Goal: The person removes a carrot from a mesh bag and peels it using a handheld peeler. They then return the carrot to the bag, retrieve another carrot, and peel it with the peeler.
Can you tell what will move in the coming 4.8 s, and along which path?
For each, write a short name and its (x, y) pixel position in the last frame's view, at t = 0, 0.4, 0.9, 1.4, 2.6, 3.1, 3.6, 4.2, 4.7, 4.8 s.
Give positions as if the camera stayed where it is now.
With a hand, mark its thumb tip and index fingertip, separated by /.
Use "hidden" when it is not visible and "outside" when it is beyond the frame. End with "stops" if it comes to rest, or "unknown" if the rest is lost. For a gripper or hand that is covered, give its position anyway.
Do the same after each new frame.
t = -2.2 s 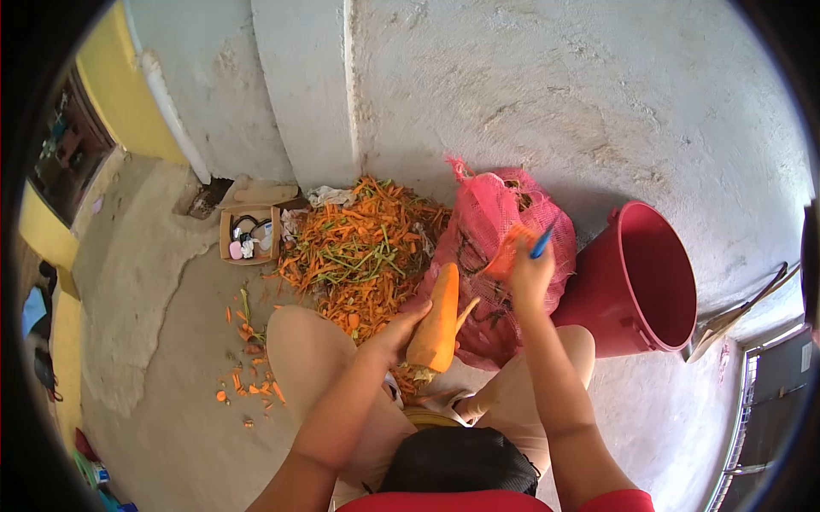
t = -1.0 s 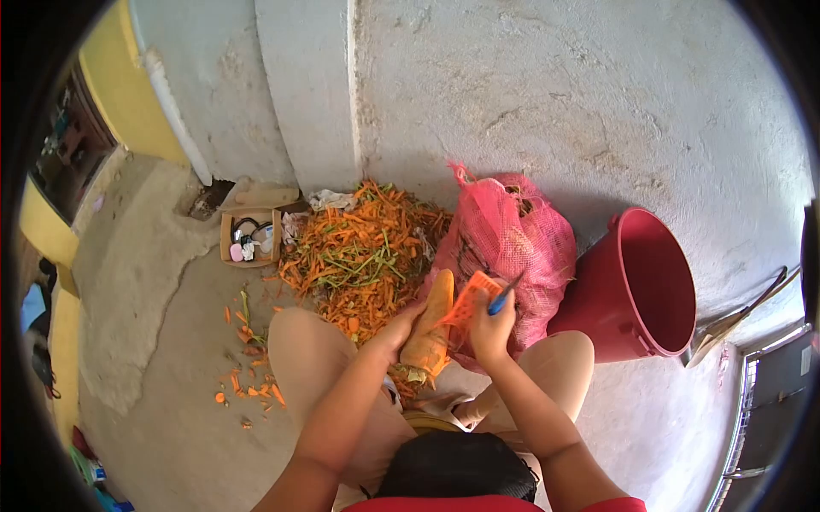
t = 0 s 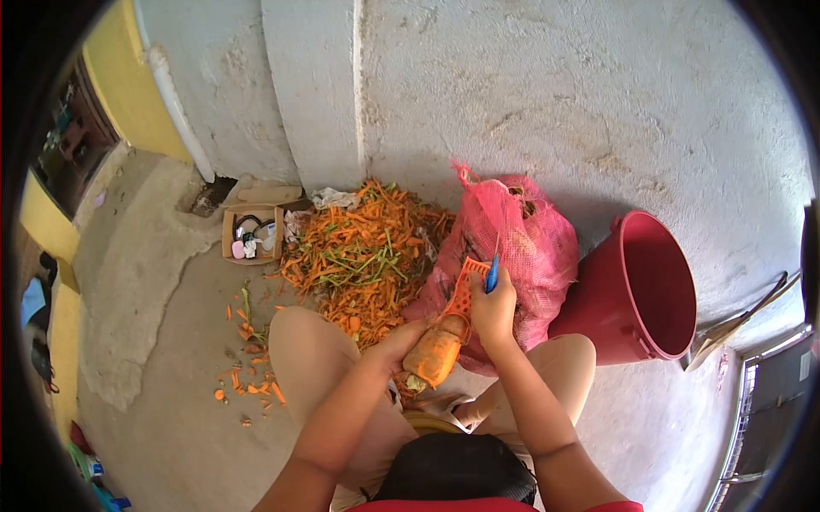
large orange carrot: (434, 348) (442, 340) (426, 313) (439, 342) (435, 329) (444, 329) (436, 335) (450, 329) (459, 346) (458, 339)
orange plastic peeler: (463, 293) (524, 246) (501, 296) (491, 275) (452, 317) (504, 275) (451, 317) (460, 320) (498, 279) (507, 263)
blue-handled knife: (493, 270) (556, 236) (535, 285) (522, 265) (486, 302) (543, 259) (481, 298) (488, 293) (529, 263) (530, 259)
left hand: (435, 315)/(454, 329) (439, 318)/(449, 322) (416, 294)/(442, 305) (433, 314)/(456, 333) (430, 304)/(451, 313) (437, 309)/(450, 324) (437, 305)/(458, 316) (449, 309)/(466, 317) (456, 321)/(474, 339) (456, 312)/(474, 330)
right hand: (474, 275)/(484, 277) (540, 235)/(543, 242) (516, 281)/(519, 285) (508, 262)/(514, 263) (468, 298)/(473, 294) (513, 259)/(514, 257) (450, 304)/(459, 299) (469, 303)/(479, 309) (508, 268)/(514, 279) (508, 261)/(514, 272)

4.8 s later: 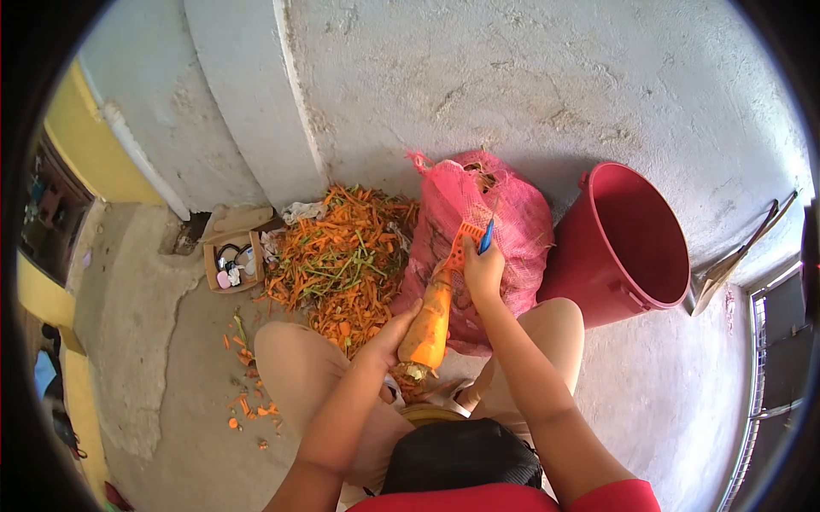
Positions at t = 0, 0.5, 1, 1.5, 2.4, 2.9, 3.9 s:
large orange carrot: (428, 325) (434, 310) (450, 266) (434, 342) (423, 333) (428, 332) (428, 341)
orange plastic peeler: (465, 241) (480, 235) (472, 183) (457, 322) (451, 317) (438, 314) (481, 266)
blue-handled knife: (488, 232) (517, 215) (503, 150) (506, 290) (494, 290) (473, 279) (520, 250)
left hand: (419, 299)/(443, 313) (425, 288)/(446, 305) (440, 242)/(461, 252) (431, 315)/(458, 317) (421, 302)/(446, 312) (432, 304)/(453, 313) (422, 310)/(448, 332)
right hand: (466, 238)/(475, 248) (496, 219)/(497, 235) (476, 153)/(480, 160) (475, 294)/(486, 291) (468, 291)/(474, 282) (460, 288)/(470, 280) (503, 250)/(508, 253)

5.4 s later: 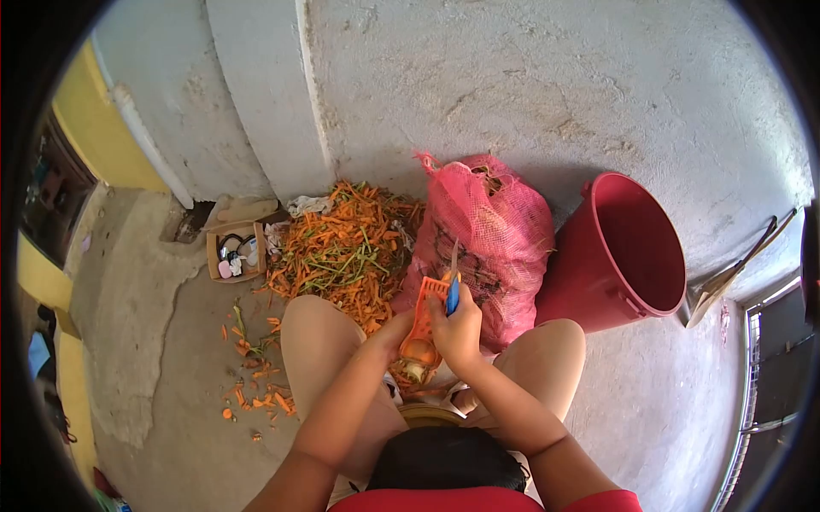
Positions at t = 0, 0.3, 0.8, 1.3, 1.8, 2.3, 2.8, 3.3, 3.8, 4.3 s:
large orange carrot: (422, 335) (425, 331) (421, 318) (430, 335) (419, 322) (426, 341) (428, 333) (422, 332) (412, 324) (420, 332)
orange plastic peeler: (425, 314) (443, 290) (454, 287) (512, 243) (460, 290) (497, 264) (465, 277) (509, 248) (450, 348) (480, 314)
blue-handled knife: (454, 284) (476, 266) (490, 269) (546, 233) (500, 276) (531, 260) (500, 269) (537, 234) (433, 319) (478, 281)
left hand: (425, 303)/(440, 309) (428, 295)/(447, 308) (416, 294)/(436, 304) (421, 306)/(444, 330) (413, 300)/(432, 309) (424, 311)/(447, 331) (438, 334)/(443, 316) (426, 338)/(436, 326) (420, 319)/(424, 315) (428, 338)/(433, 330)
right hand: (431, 295)/(446, 287) (455, 268)/(465, 268) (461, 271)/(466, 269) (525, 233)/(528, 240) (474, 277)/(473, 275) (516, 250)/(519, 254) (481, 264)/(483, 262) (518, 236)/(523, 244) (447, 333)/(457, 326) (483, 300)/(491, 299)

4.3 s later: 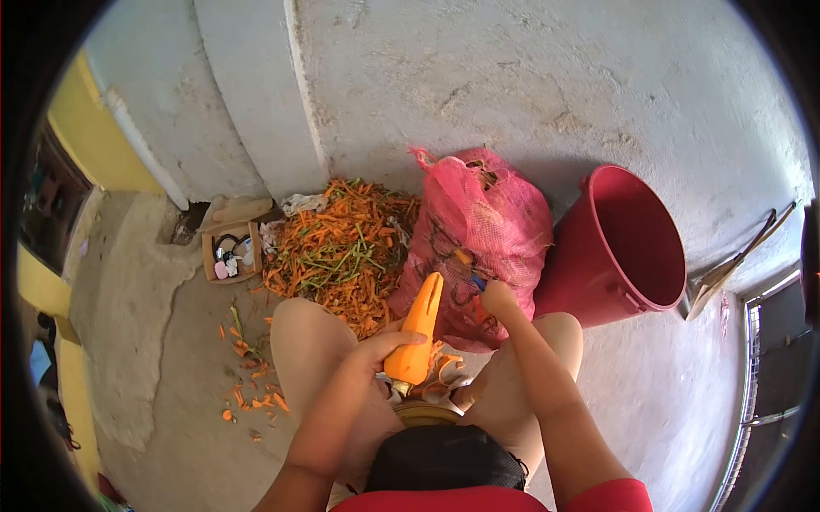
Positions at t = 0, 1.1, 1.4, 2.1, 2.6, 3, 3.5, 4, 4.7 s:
orange plastic peeler: (477, 311) (444, 340) (467, 326) (453, 332) (442, 343) (462, 318) (442, 342) (463, 326) (446, 343)
blue-handled knife: (474, 278) (427, 313) (459, 293) (447, 297) (426, 317) (462, 285) (425, 316) (456, 292) (425, 315)
left hand: (423, 338)/(429, 329) (418, 324)/(418, 318) (421, 336)/(425, 332) (413, 317)/(414, 315) (413, 323)/(412, 317) (415, 325)/(420, 319) (411, 321)/(412, 320) (416, 334)/(416, 327) (412, 324)/(415, 323)
right hand: (480, 297)/(487, 296) (441, 321)/(441, 316) (466, 303)/(467, 297) (455, 310)/(455, 304) (440, 325)/(439, 320) (464, 298)/(468, 295) (437, 325)/(436, 321) (465, 302)/(466, 301) (441, 323)/(439, 319)

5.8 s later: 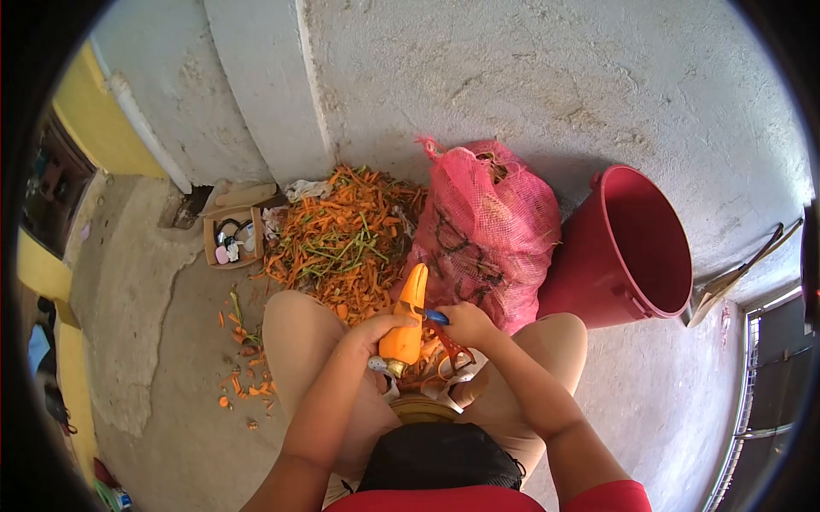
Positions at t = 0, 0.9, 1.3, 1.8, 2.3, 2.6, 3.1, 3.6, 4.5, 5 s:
large orange carrot: (405, 320) (399, 311) (399, 313) (404, 320) (402, 314) (402, 308) (414, 304) (405, 300) (414, 297) (404, 286)
orange plastic peeler: (448, 342) (455, 318) (447, 340) (450, 315) (453, 316) (450, 326) (456, 334) (431, 332) (457, 288) (462, 311)
blue-handled knife: (432, 315) (448, 285) (427, 311) (445, 281) (450, 280) (443, 291) (451, 306) (427, 337) (476, 268) (468, 284)
left hand: (416, 323)/(418, 314) (409, 311)/(407, 307) (412, 316)/(410, 305) (413, 326)/(413, 312) (417, 318)/(408, 298) (413, 323)/(400, 301) (417, 326)/(408, 295) (417, 313)/(409, 280) (430, 314)/(418, 296) (413, 306)/(395, 280)
right hand: (441, 322)/(438, 319) (454, 297)/(453, 297) (442, 320)/(440, 321) (456, 293)/(458, 290) (454, 291)/(451, 288) (450, 302)/(447, 301) (450, 318)/(453, 317) (428, 301)/(413, 306) (467, 268)/(469, 254) (465, 289)/(467, 275)

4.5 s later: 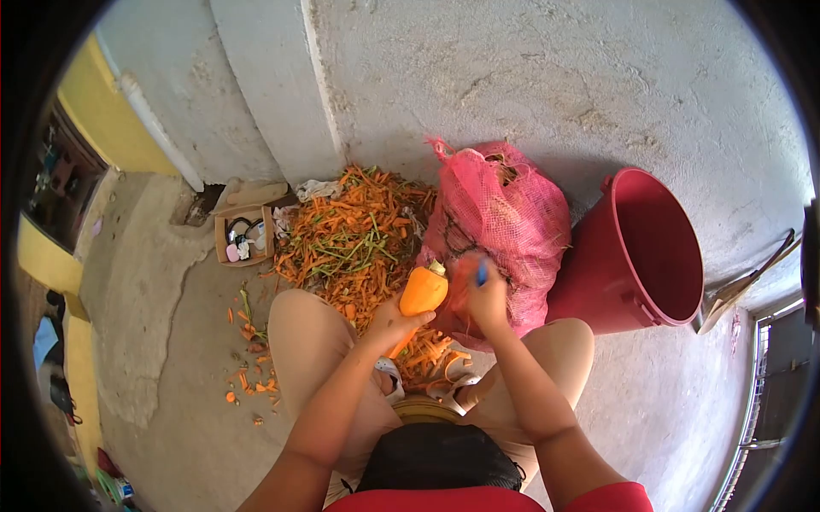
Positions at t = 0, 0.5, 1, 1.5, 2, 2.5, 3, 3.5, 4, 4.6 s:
large orange carrot: (418, 300) (408, 288) (411, 294) (415, 298) (422, 304) (428, 307) (427, 310) (428, 307) (431, 305) (575, 291)
orange plastic peeler: (461, 292) (465, 315) (456, 350) (464, 349) (469, 344) (474, 343) (466, 339) (442, 351) (441, 372) (448, 395)
blue-handled knife: (482, 271) (472, 288) (445, 308) (450, 309) (458, 310) (464, 309) (461, 310) (450, 330) (442, 345) (479, 319)
left hand: (433, 317)/(422, 298) (417, 309)/(400, 282) (410, 317)/(398, 287) (419, 320)/(408, 289) (421, 329)/(414, 302) (429, 330)/(422, 303) (425, 333)/(416, 304) (423, 321)/(417, 289) (434, 322)/(422, 289) (578, 276)/(589, 270)
right hand: (472, 272)/(475, 257) (468, 293)/(472, 279) (456, 324)/(461, 321) (462, 326)/(467, 325) (468, 323)/(475, 323) (476, 321)/(477, 321) (469, 322)/(469, 321) (440, 326)/(440, 326) (441, 360)/(450, 363) (437, 379)/(438, 375)

